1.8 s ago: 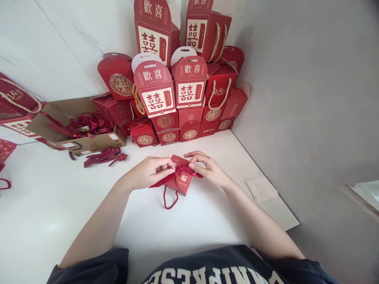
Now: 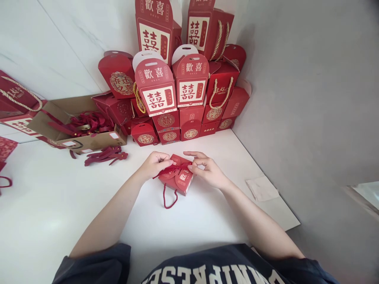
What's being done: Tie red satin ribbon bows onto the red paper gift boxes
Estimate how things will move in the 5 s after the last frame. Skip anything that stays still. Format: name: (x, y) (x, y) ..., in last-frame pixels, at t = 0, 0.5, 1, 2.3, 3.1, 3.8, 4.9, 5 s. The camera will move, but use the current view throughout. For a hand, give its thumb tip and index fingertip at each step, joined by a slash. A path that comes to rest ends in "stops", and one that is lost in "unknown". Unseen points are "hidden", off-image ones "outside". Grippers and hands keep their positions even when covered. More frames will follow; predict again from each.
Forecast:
red satin ribbon bow: (179, 167) (181, 171) (180, 172) (184, 173) (184, 176) stops
left hand: (175, 161)/(161, 166) (177, 175)/(166, 170) (173, 180)/(168, 176) (181, 173)/(163, 174) (182, 176)/(163, 173) (187, 179)/(175, 175) (182, 180)/(170, 178) (180, 175)/(168, 178)
right hand: (189, 167)/(195, 176) (196, 166)/(196, 165) (191, 167)/(190, 171) (197, 195)/(193, 196) (204, 197)/(198, 200) (188, 172)/(190, 173) (193, 172)/(198, 178) (193, 172)/(198, 178)

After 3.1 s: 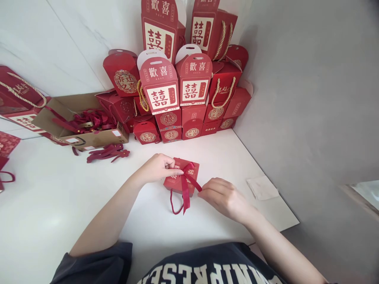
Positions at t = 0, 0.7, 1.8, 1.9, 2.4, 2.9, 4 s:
left hand: (184, 173)/(165, 170) (188, 177)/(177, 173) (184, 177)/(171, 175) (182, 172)/(169, 174) (181, 170)/(167, 174) (181, 171)/(166, 174) (183, 170)/(165, 171)
right hand: (205, 194)/(199, 197) (190, 169)/(191, 170) (194, 169)/(199, 175) (194, 169)/(199, 175) (197, 168)/(200, 173) (199, 168)/(207, 177) (175, 189)/(174, 191)

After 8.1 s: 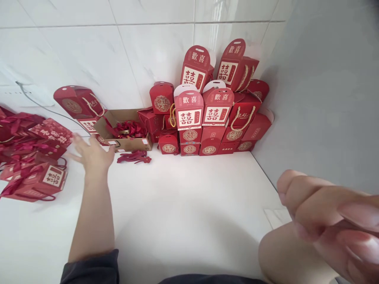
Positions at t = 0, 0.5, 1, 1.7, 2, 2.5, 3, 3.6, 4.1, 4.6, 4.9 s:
red gift box with gold cord handles: (189, 111) (194, 109) (197, 171) (204, 179) (202, 177) (202, 177) (201, 176) (201, 174) (198, 173) (197, 174) (191, 173)
left hand: (118, 143)/(94, 135) (190, 118)/(184, 100) (193, 168)/(187, 171) (200, 195)/(201, 197) (197, 188)/(197, 193) (195, 189)/(197, 193) (197, 189)/(196, 193) (198, 188)/(203, 176) (195, 183)/(198, 172) (188, 171)/(197, 162) (187, 171)/(192, 164)
right hand: (352, 239)/(349, 221) (323, 166)/(323, 157) (267, 163)/(260, 162) (205, 173)/(199, 179) (200, 171)/(196, 175) (208, 164)/(195, 167) (209, 164)/(202, 165) (208, 163)/(201, 160) (208, 165)/(197, 162) (200, 165)/(195, 161) (184, 168)/(188, 153)

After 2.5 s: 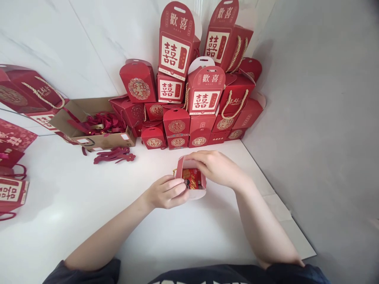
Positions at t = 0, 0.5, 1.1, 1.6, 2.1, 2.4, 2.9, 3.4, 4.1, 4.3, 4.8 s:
red gift box with gold cord handles: (191, 178) (190, 178) (190, 175) (186, 173) (185, 175) (179, 174) (173, 175) (177, 170) (179, 174) (179, 177) (179, 180)
tangled red satin ribbons: hidden hidden hidden hidden hidden hidden hidden (95, 124) (29, 84) (85, 132) (114, 148)
left hand: (185, 190)/(187, 194) (187, 190)/(186, 194) (188, 187)/(192, 175) (185, 181)/(187, 170) (176, 170)/(185, 159) (174, 170)/(180, 161) (165, 164)/(169, 160) (116, 116)/(111, 123) (18, 83)/(17, 83) (72, 127)/(72, 126) unknown
right hand: (197, 161)/(183, 166) (198, 161)/(191, 162) (197, 160)/(190, 157) (197, 161)/(185, 159) (189, 163)/(183, 158) (171, 167)/(175, 149) (169, 168)/(175, 150) (169, 168)/(173, 150) (170, 167)/(174, 150) stops

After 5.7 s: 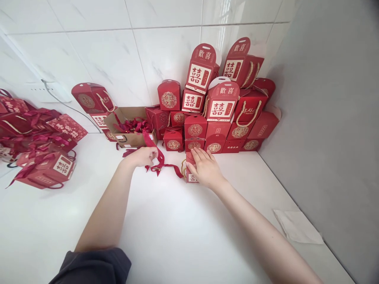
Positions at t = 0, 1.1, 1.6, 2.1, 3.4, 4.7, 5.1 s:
red gift box with gold cord handles: (194, 167) hidden (193, 168) (194, 167) (203, 167) stops
long red satin ribbon: hidden hidden hidden hidden (191, 174) (222, 176) (244, 196)
gold ribbon strip: hidden (142, 139) (128, 136) hidden hidden hidden hidden
left hand: (152, 166)/(157, 162) (139, 132)/(137, 132) (115, 132)/(118, 133) (144, 146)/(140, 148) (197, 173)/(204, 166) (200, 216)/(216, 220) (187, 257)/(203, 279)

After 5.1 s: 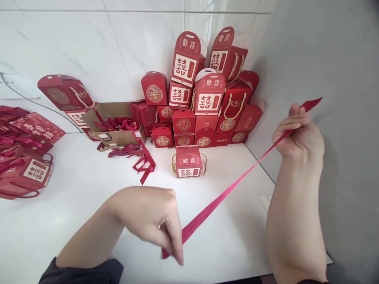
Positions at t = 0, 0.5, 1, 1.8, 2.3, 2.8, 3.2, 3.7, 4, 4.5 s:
red gift box with gold cord handles: (188, 162) (189, 163) (185, 165) (186, 165) (185, 165) (186, 167) (186, 169) (185, 169) (183, 168) (185, 172)
long red satin ribbon: (231, 188) (223, 187) (223, 186) (223, 185) (223, 185) (225, 184) (225, 184) (218, 188) (218, 190) (214, 198)
left hand: (176, 255)/(193, 273) (185, 162)/(184, 156) (188, 164)/(184, 166) (183, 158)/(189, 158) (187, 161)/(191, 159) (189, 161)/(193, 159) (192, 164)/(193, 165) (182, 148)/(181, 152) (176, 156)/(178, 150) (175, 162)/(181, 155)
right hand: (295, 107)/(304, 104) (208, 152)/(210, 172) (195, 166)/(198, 183) (196, 165)/(200, 184) (194, 164)/(197, 183) (196, 166)/(194, 180) (194, 165)/(192, 178) (188, 156)/(188, 147) (186, 149)/(189, 148) (184, 154)/(182, 156)

